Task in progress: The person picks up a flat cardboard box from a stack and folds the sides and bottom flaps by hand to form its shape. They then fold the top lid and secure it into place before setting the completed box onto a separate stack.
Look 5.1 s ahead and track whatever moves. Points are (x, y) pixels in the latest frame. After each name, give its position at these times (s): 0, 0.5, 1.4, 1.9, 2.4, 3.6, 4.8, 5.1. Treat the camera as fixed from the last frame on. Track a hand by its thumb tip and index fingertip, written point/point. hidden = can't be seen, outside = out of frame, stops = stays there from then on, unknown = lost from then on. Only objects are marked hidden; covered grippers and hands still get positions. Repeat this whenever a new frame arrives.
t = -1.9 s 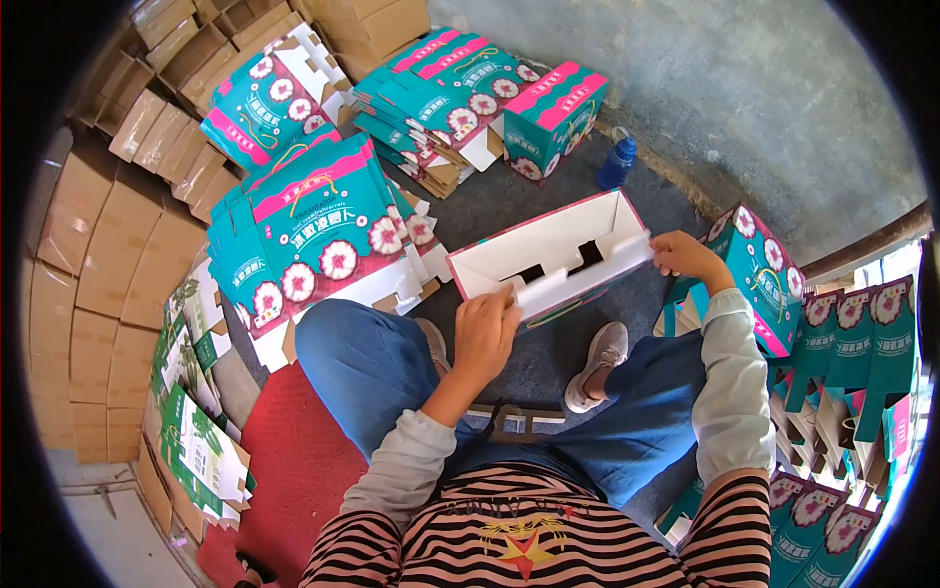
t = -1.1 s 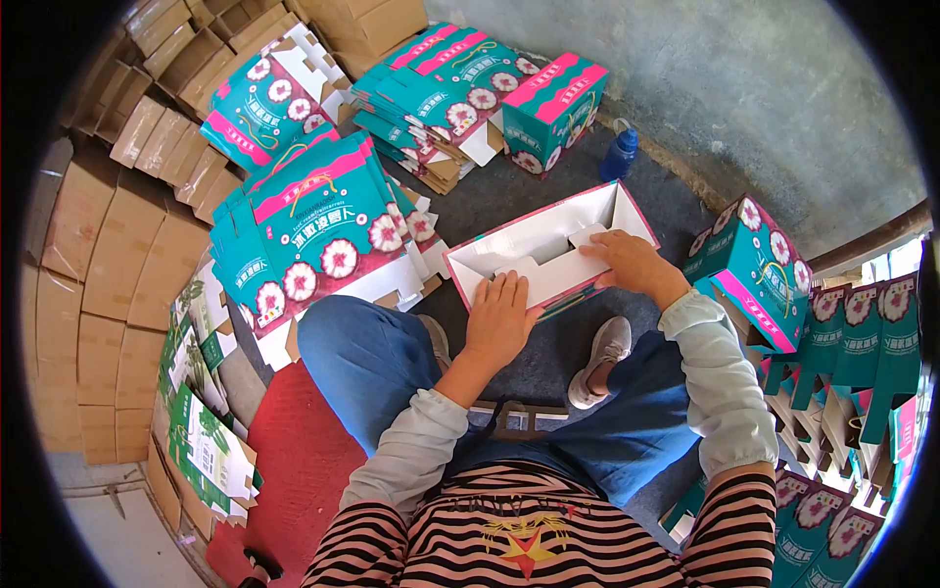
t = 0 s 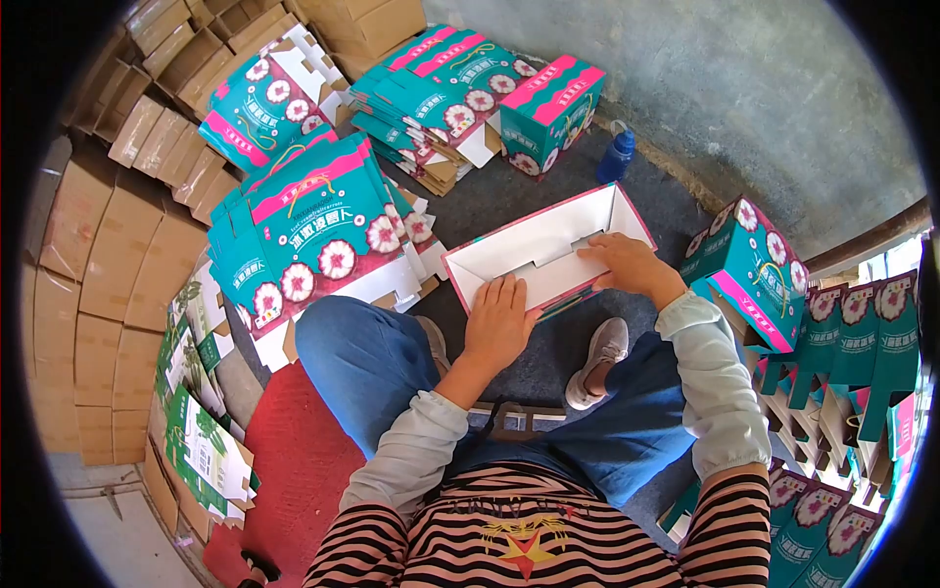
teal and pink cardboard box: (548, 253) (547, 252) (555, 286) (537, 200) (551, 275) (539, 272) stops
left hand: (539, 313)/(520, 281) (538, 313)/(521, 280) (450, 260)/(467, 283) (421, 261)/(434, 253) (439, 276)/(447, 268) (490, 277)/(462, 268) (454, 263)/(462, 275) (454, 263)/(467, 272)
right hand: (600, 287)/(582, 253) (599, 287)/(582, 253) (643, 197)/(636, 233) (666, 195)/(646, 209) (635, 228)/(623, 240) (603, 267)/(610, 262) (601, 265)/(608, 219) (601, 270)/(607, 225)

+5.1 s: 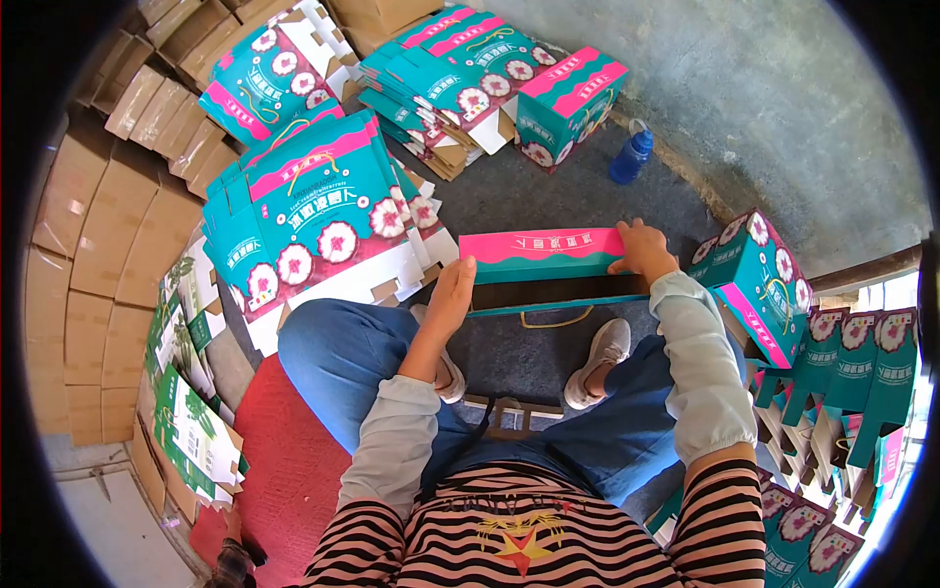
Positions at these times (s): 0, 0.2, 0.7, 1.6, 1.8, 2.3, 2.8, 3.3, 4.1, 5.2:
teal and pink cardboard box: (549, 270) (549, 269) (548, 269) (548, 267) (553, 269) (566, 264) (729, 224) (787, 282) stops
left hand: (467, 258)/(479, 267) (453, 258)/(465, 256) (487, 292)/(467, 257) (487, 284)/(470, 253) (471, 265)/(466, 268) (500, 282)/(486, 286) (670, 273)/(660, 223) (761, 311)/(745, 269) (648, 358)/(655, 314) (314, 324)/(313, 325)
right hand: (614, 273)/(623, 228) (612, 271)/(624, 232) (611, 271)/(624, 230) (624, 294)/(627, 269) (620, 268)/(636, 240) (632, 259)/(649, 240) (776, 318)/(807, 309) (788, 377)/(806, 381) (793, 329)/(815, 317) (640, 303)/(634, 276)

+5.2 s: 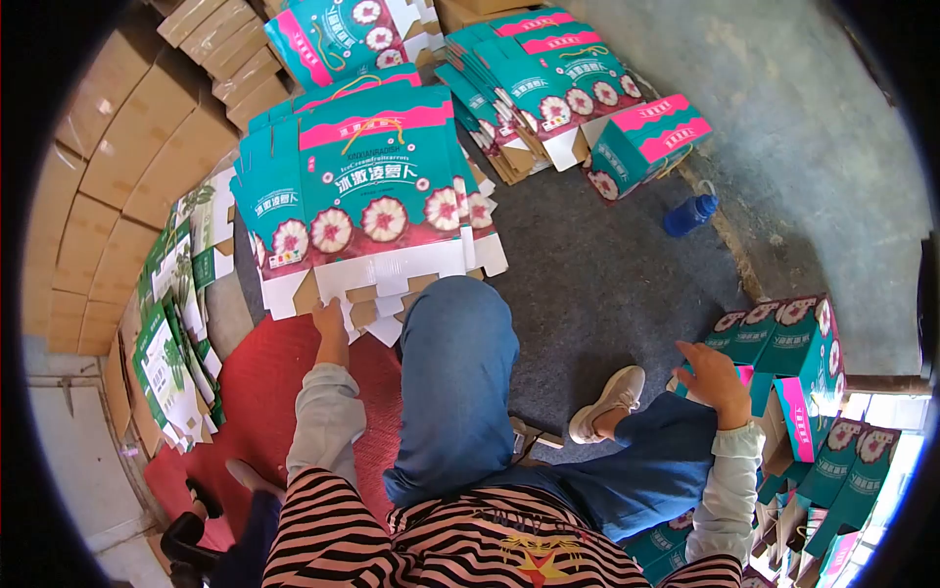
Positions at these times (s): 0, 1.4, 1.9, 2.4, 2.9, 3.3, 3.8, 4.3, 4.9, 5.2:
teal and pink cardboard box: (370, 198) (569, 182) (688, 288) (632, 328) (644, 295) (655, 296) (667, 297) (667, 304) (667, 314) (675, 317)
left hand: (336, 298)/(333, 298) (538, 161)/(547, 155) (681, 311)/(692, 307) (595, 363)/(567, 301) (587, 325)/(596, 285) (616, 337)/(624, 288) (619, 378)/(648, 342) (638, 395)/(664, 352) (636, 403)/(660, 358) (643, 411)/(657, 361)
right hand: (682, 373)/(683, 346) (692, 366)/(705, 326) (731, 340)/(708, 326) (715, 346)/(690, 345) (722, 294)/(703, 301) (712, 286)/(701, 288) (715, 277)/(708, 288) (716, 272)/(712, 278) (727, 255)/(729, 235) (741, 250)/(762, 229)

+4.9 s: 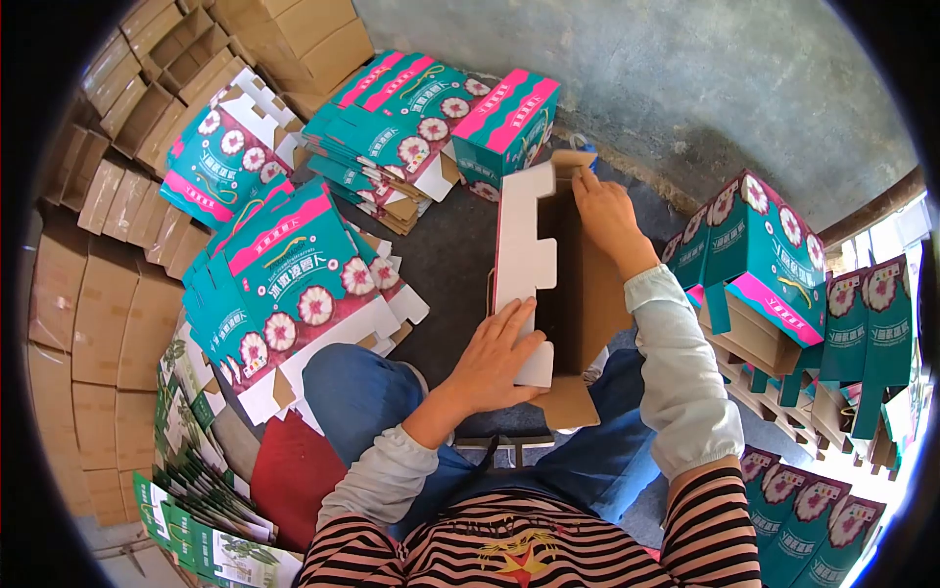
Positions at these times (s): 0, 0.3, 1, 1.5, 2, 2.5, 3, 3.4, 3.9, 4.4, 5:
teal and pink cardboard box: (558, 287) (567, 285) (570, 294) (545, 298) (510, 284) (509, 279) (503, 287) (514, 310) (513, 261) (518, 322) (518, 324)
left hand: (540, 388)/(542, 338) (550, 393)/(547, 340) (572, 394)/(576, 356) (511, 388)/(522, 360) (479, 322)/(456, 289) (494, 339)/(477, 307) (464, 325)/(432, 293) (377, 306)/(413, 310) (417, 317)/(426, 300) (397, 319)/(418, 311) (442, 330)/(406, 311)
right hand: (587, 200)/(579, 180) (602, 186)/(614, 152) (602, 225)/(593, 220) (627, 255)/(639, 264) (566, 284)/(558, 236) (561, 302)/(542, 274) (562, 272)/(568, 248) (614, 209)/(602, 241) (636, 206)/(611, 226) (604, 231)/(592, 257) (582, 308)/(589, 292)

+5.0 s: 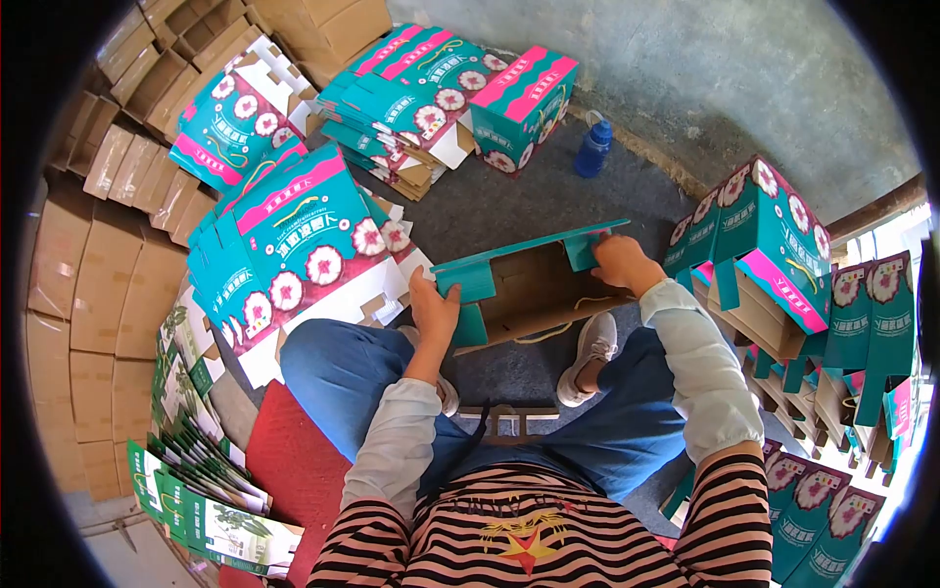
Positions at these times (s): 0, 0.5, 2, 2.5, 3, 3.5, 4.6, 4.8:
teal and pink cardboard box: (532, 285) (525, 267) (526, 266) (523, 265) (524, 265) (526, 265) (805, 236) (810, 237)
left hand: (455, 288)/(420, 267) (474, 287)/(454, 287) (462, 297)/(454, 267) (463, 302)/(454, 258) (461, 294)/(453, 260) (462, 290)/(450, 291) (767, 276)/(762, 217) (777, 278)/(768, 217)
right hand: (596, 272)/(603, 258) (573, 261)/(584, 253) (583, 248)/(579, 210) (583, 251)/(591, 249) (591, 272)/(595, 241) (582, 251)/(606, 229) (826, 339)/(842, 340) (827, 339)/(840, 345)

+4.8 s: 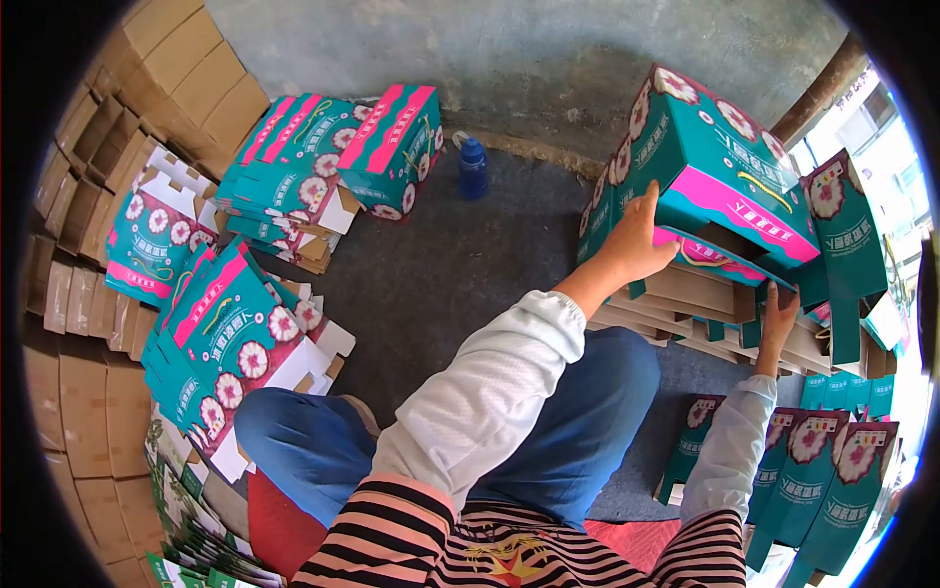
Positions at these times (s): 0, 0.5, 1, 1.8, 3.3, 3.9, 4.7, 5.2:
teal and pink cardboard box: (235, 347) (235, 347) (235, 347) (242, 351) (281, 238) (394, 291) (397, 332) (418, 318)
left hand: (675, 247)/(646, 182) (630, 281)/(610, 220) (278, 407)/(256, 378) (261, 443)/(254, 442) (179, 293)/(193, 279) (323, 399)/(363, 388) (352, 430)/(330, 410) (363, 431)/(345, 400)
right hand: (773, 282)/(792, 281) (735, 314)/(728, 314) (632, 318)/(630, 307) (469, 343)/(464, 319) (398, 347)/(398, 307) (413, 311)/(404, 303) (422, 300)/(417, 299) (430, 241)/(429, 249)

